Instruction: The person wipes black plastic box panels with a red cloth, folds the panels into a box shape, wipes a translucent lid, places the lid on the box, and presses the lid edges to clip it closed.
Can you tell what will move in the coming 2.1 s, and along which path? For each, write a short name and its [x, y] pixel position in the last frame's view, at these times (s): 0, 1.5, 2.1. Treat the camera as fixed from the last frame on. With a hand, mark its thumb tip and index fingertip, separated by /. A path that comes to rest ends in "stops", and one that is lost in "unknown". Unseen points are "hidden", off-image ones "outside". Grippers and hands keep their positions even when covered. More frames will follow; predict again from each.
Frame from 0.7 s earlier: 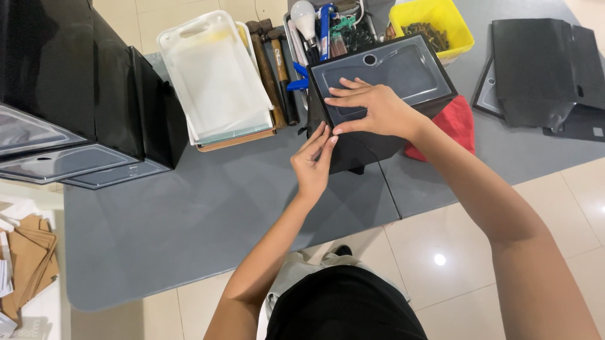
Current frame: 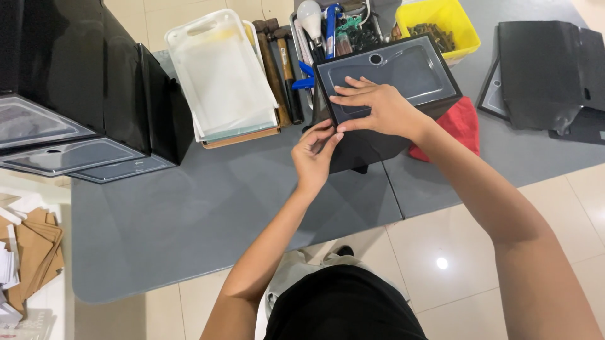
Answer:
right hand: [344, 134]/[334, 101] [347, 130]/[336, 98] [349, 111]/[337, 95]

